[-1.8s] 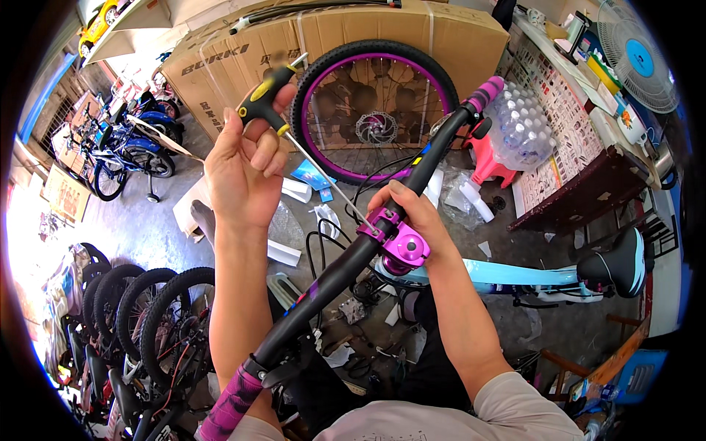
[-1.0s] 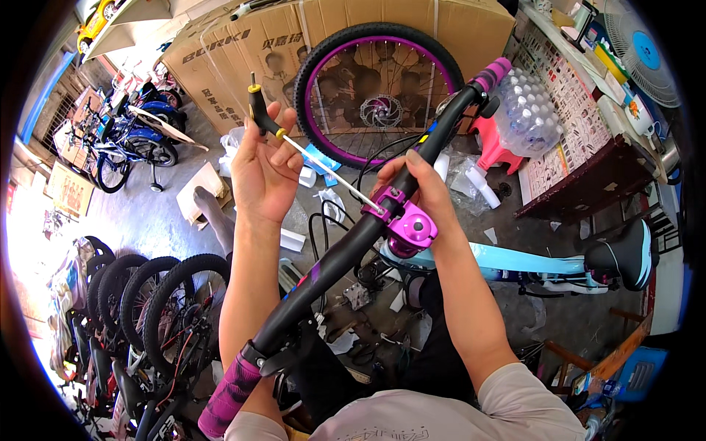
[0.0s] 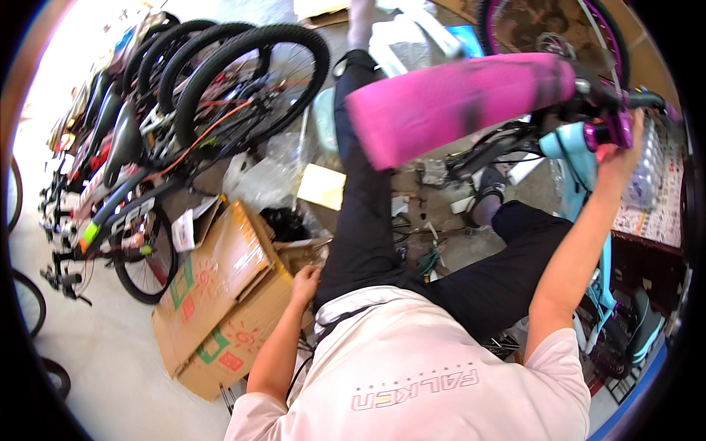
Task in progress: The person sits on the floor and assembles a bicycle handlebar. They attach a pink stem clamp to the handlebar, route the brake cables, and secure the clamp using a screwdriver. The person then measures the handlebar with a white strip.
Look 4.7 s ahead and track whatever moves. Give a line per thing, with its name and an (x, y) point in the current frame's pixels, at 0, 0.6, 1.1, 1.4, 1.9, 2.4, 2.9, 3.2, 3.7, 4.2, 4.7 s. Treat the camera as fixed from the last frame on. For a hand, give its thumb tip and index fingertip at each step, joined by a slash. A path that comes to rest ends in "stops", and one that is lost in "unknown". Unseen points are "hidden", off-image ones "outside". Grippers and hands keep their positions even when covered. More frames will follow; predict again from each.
long white plastic strip: hidden (307, 154) (299, 147) (340, 133) (486, 181) (489, 202) (467, 206) (568, 176) (557, 95) (558, 89) (553, 78)
left hand: (317, 269)/(318, 269) (308, 215)/(307, 213) (308, 193)/(307, 196) (356, 215)/(368, 208) (445, 196)/(454, 177) (430, 205)/(435, 201) (163, 319)/(325, 186) (545, 313)/(510, 209) (589, 222)/(507, 122) (547, 135)/(385, 76) (446, 67)/(363, 26)
right hand: (635, 117)/(624, 104) (612, 240)/(610, 231) (562, 241)/(558, 238) (453, 221)/(459, 195) (492, 185)/(472, 191) (554, 188)/(533, 172) (511, 216)/(525, 191) (593, 126)/(610, 107) (563, 114)/(574, 94) (564, 116)/(575, 94) (564, 108)/(579, 88)

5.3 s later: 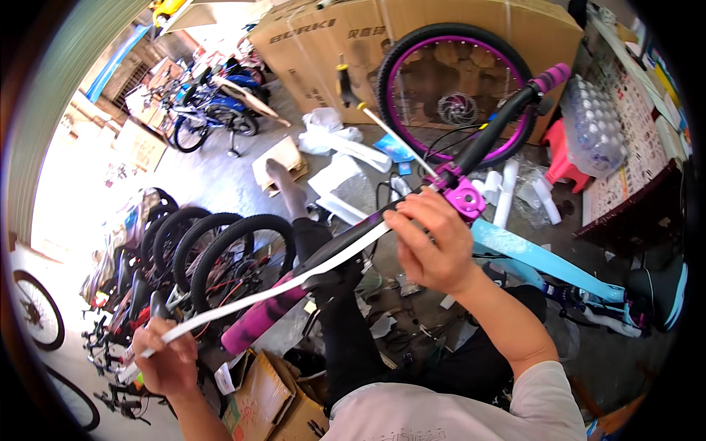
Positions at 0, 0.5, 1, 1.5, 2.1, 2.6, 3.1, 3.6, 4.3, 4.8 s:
long white plastic strip: (281, 289) (291, 296) (294, 289) (311, 269) (293, 284) (294, 292) (299, 295) (296, 297) (311, 275) (306, 275)
left hand: (133, 360)/(158, 349) (170, 416)/(204, 380) (106, 335)/(134, 316) (222, 347)/(212, 361) (217, 349)/(216, 354) (228, 347)/(232, 355) (237, 357)/(239, 362) (231, 355)/(237, 360) (217, 354)/(213, 360) (214, 352)/(210, 359)
right hand: (406, 233)/(388, 215) (405, 232)/(385, 215) (402, 239)/(382, 217) (399, 242)/(380, 215) (401, 236)/(384, 214) (414, 225)/(401, 202) (415, 225)/(403, 202) (415, 226)/(402, 204) (402, 236)/(384, 216) (393, 238)/(375, 216)

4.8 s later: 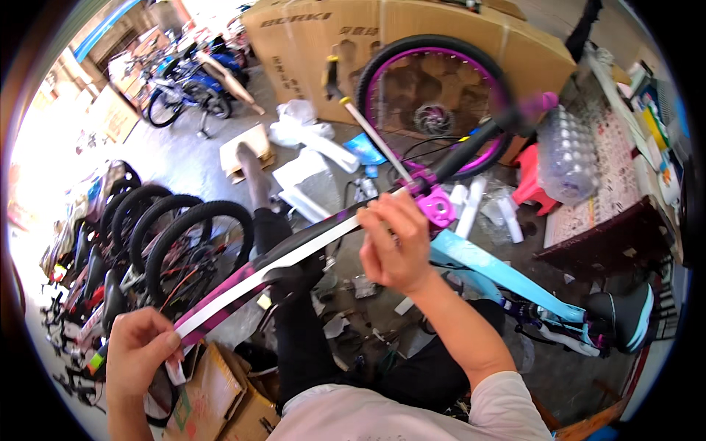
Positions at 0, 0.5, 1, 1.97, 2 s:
long white plastic strip: (281, 263) (271, 281) stops
left hand: (176, 335)/(171, 341) (198, 332)/(194, 339) stops
right hand: (373, 237)/(360, 212) (394, 227)/(388, 202) stops

